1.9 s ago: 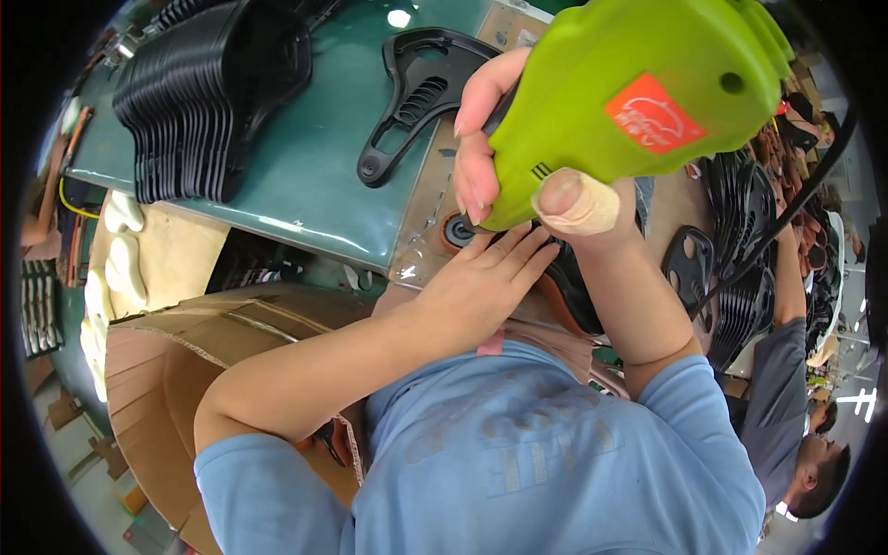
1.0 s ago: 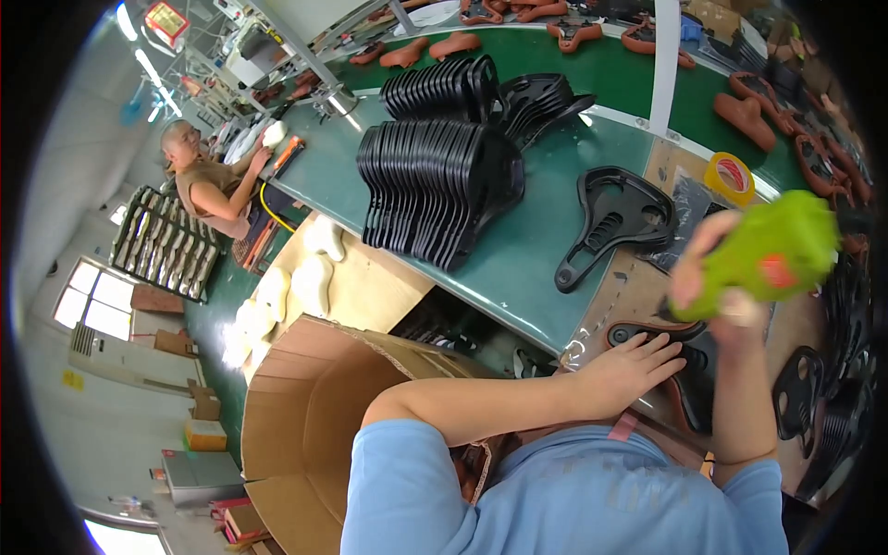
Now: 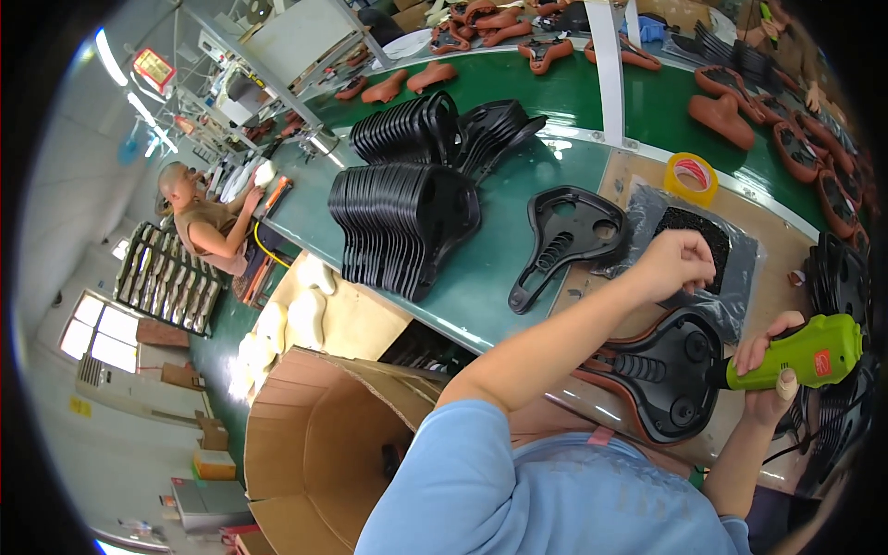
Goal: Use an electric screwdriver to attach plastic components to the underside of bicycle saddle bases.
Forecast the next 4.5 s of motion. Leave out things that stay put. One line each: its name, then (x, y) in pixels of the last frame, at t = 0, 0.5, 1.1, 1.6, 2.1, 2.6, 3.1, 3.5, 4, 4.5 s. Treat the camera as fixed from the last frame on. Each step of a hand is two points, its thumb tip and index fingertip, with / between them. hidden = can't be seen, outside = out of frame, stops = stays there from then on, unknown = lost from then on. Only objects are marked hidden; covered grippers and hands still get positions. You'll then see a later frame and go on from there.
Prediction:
green electric screwdriver: (794, 357) (790, 399) (813, 402) (781, 435) (819, 335) (806, 312) (810, 325) (790, 373) (790, 364) (812, 381)
left hand: (713, 271)/(709, 271) (711, 368)/(713, 367) (686, 341)/(686, 364) (684, 334)/(690, 344) (654, 410)/(678, 383) (655, 409)/(683, 387) (666, 355)/(677, 346) (693, 262)/(685, 254) (692, 241)/(694, 238) (699, 376)/(698, 368)
right hand: (785, 374)/(774, 325) (780, 414)/(781, 355) unknown

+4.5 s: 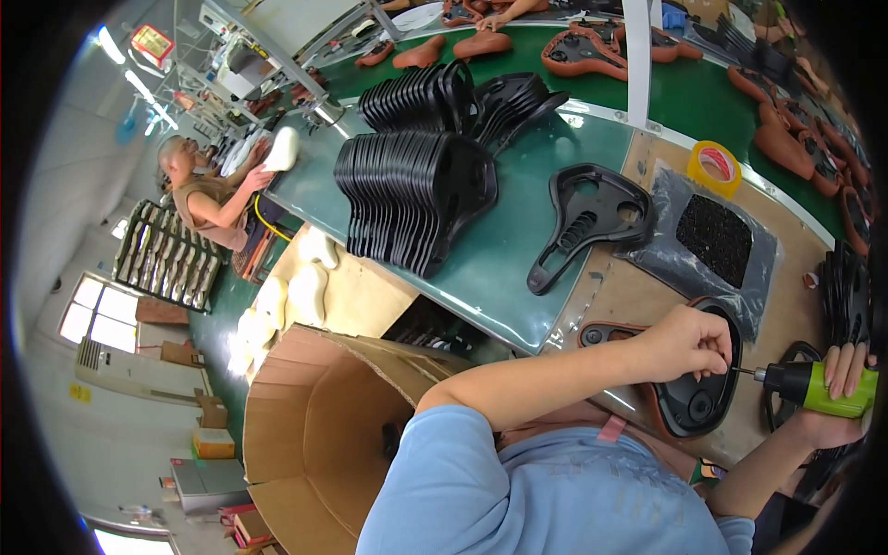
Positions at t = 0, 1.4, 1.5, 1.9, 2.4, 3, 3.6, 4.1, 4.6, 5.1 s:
green electric screwdriver: (826, 387) (833, 408) (834, 408) (829, 414) (800, 458) (822, 431) (805, 408) (827, 408) (818, 390) (816, 381)
left hand: (721, 372)/(719, 364) (702, 349)/(709, 352) (710, 360)/(718, 360) (710, 387)/(715, 385) (707, 389)/(717, 379) (702, 354)/(712, 354) (698, 379)/(704, 378) (698, 392)/(709, 384) (696, 389)/(707, 380) (694, 385)/(704, 373)

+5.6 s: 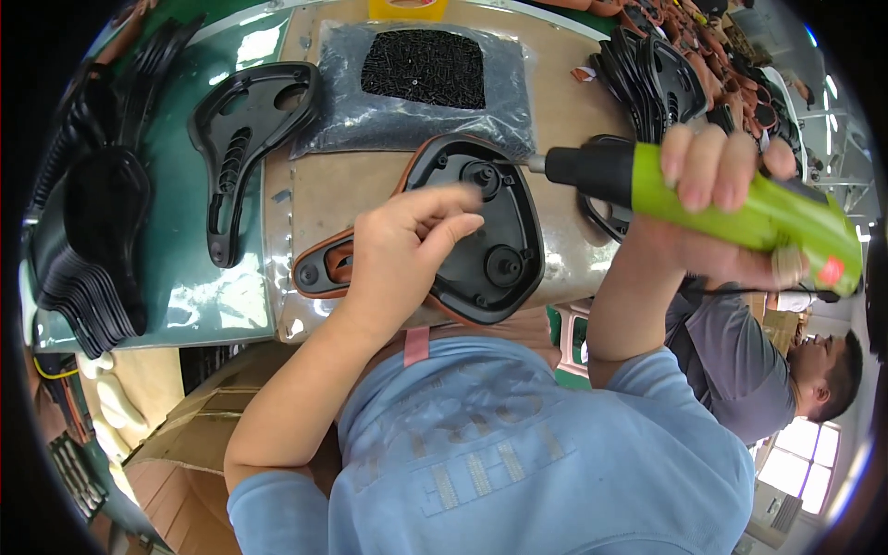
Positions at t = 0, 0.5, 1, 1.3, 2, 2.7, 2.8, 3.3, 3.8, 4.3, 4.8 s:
green electric screwdriver: (715, 198) (653, 155) (530, 2) (636, 84) (731, 240) (725, 321) (721, 338) (683, 379) (673, 418) (704, 356) (780, 351)
brown bicycle saddle with black underside: (451, 236) (449, 237) (445, 237) (445, 237) (445, 237) (442, 225) (441, 225) (440, 226) (446, 226) (434, 221) (379, 245)
left hand: (472, 225)/(472, 205) (491, 239)/(476, 239) (499, 256)/(498, 246) (483, 236)/(483, 231) (468, 221)/(473, 226) (429, 187)/(406, 148) (427, 186)/(403, 150) (428, 188)/(403, 152) (434, 186)/(410, 153) (429, 190)/(400, 158) (335, 215)/(300, 176)
right hand: (800, 302)/(788, 167) (679, 268)/(579, 106) (528, 124)/(404, 52) (782, 159)/outside (791, 311)/(782, 210) (691, 429)/(646, 287) (661, 444)/(613, 310) (643, 484)/(547, 407) (554, 436)/(532, 402) (611, 430)/(550, 364) (770, 401)/(781, 354)

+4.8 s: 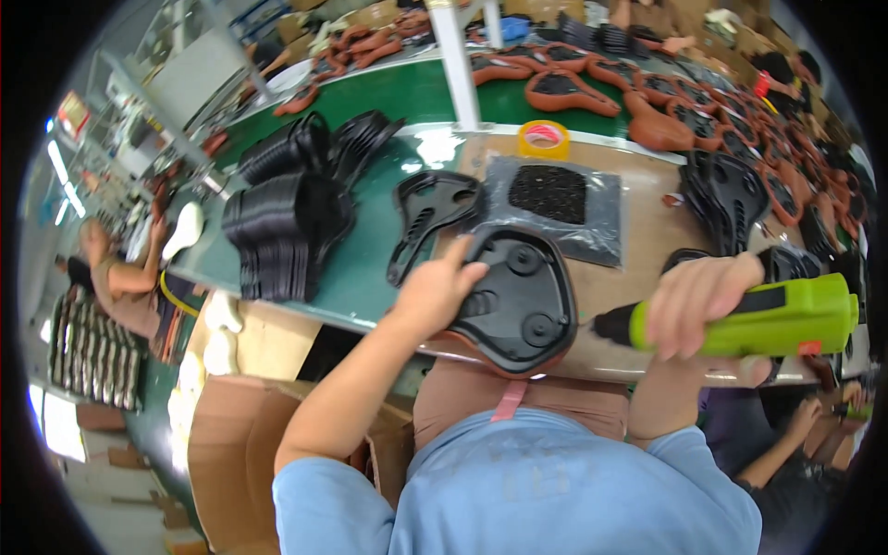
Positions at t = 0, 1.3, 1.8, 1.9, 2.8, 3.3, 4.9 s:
green electric screwdriver: (735, 319) (688, 279) (692, 252) (700, 244) (668, 285) (650, 299) (666, 309)
brown bicycle saddle with green sticker: (569, 93) (583, 100) (569, 118) (546, 188) (531, 317) (533, 314) (557, 321)
left hand: (479, 270)/(464, 245) (550, 92)/(541, 100) (555, 56)/(565, 56) (571, 116)/(583, 126) (514, 275)/(511, 283) (517, 289)/(514, 280) (528, 308)/(528, 302)
right hand: (758, 390)/(724, 311) (646, 281)/(637, 257) (684, 257)/(654, 243) (687, 245)/(668, 230) (693, 318)/(658, 252) (654, 367)/(631, 278) (680, 368)/(657, 281)

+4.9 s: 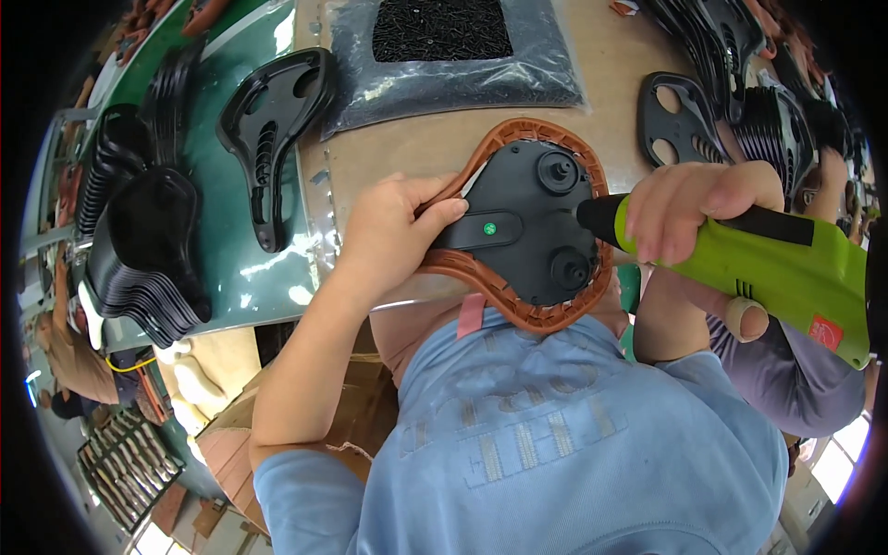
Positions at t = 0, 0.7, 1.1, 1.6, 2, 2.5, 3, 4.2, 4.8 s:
green electric screwdriver: (735, 261) (747, 270) (729, 260) (744, 265) (754, 242) (749, 222) (744, 225) (794, 292) (786, 220)
brown bicycle saddle with green sticker: (513, 226) (515, 229) (508, 226) (509, 231) (509, 231) (509, 231) (509, 231) (521, 233) (549, 202)
black plastic saddle cover plate: (271, 125) (271, 125) (271, 125) (271, 125) (262, 104) (220, 124) (252, 131) (532, 220) (559, 186)
left hand: (459, 208)/(455, 192) (481, 179)/(464, 169) (489, 180)/(462, 174) (373, 118)/(342, 81) (268, 161)/(255, 131) (279, 183)/(252, 139) (307, 192)/(292, 151) (472, 280)/(498, 228) (525, 246)/(548, 199)
right hand: (748, 365)/(722, 204) (745, 366)/(727, 212) (743, 375)/(732, 207) (753, 352)/(733, 204) (777, 291)/(741, 169) (785, 276)/(742, 156) (785, 272)/(747, 160) (823, 407)/(862, 275) (793, 283)/(730, 136)

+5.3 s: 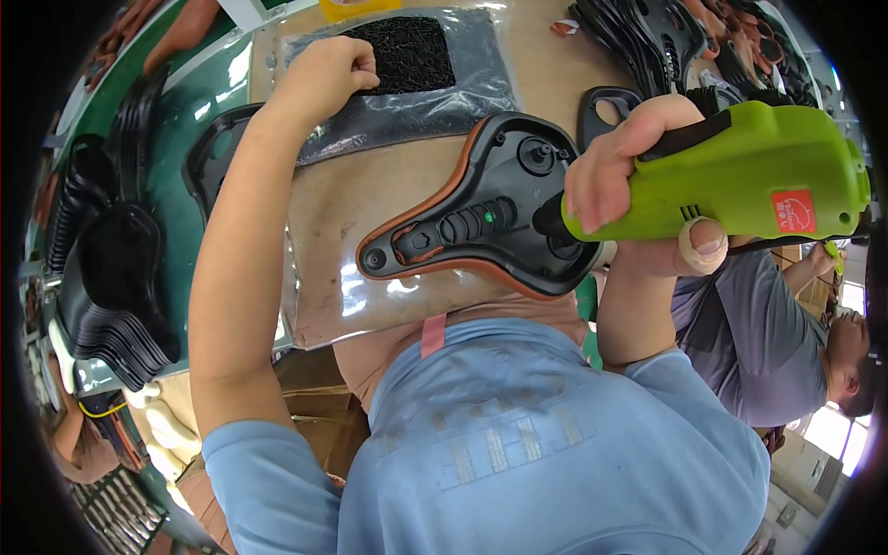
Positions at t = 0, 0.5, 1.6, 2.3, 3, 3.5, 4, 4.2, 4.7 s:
green electric screwdriver: (715, 180) (708, 194) (717, 188) (725, 184) outside (362, 128) (280, 194) (327, 239) (330, 208)
brown bicycle saddle with green sticker: (493, 222) (493, 222) (493, 222) (493, 222) (433, 271) (456, 262) (413, 270) (437, 288) (420, 284)
black plastic saddle cover plate: (497, 211) (497, 211) (497, 211) (497, 211) (431, 253) (453, 244) (417, 257) (435, 274) (418, 270)
small black screw: hidden hidden (500, 176) (488, 129) (341, 134) hidden hidden hidden hidden
left hand: (369, 76)/(363, 70) (348, 43)/(350, 33) (486, 141)/(494, 186) (481, 136)/(509, 141) (413, 241)/(407, 206) (377, 246)/(389, 232) (372, 232)/(381, 225) (391, 225)/(399, 224) (381, 216)/(395, 215)
right hand: (710, 245)/(616, 116) (715, 278)/(625, 123) (814, 263)/(794, 142) (822, 301)/(812, 165) outside (656, 198)/(233, 116) (311, 379)/(248, 234) (336, 374)/(302, 251) (329, 315)/(297, 234)

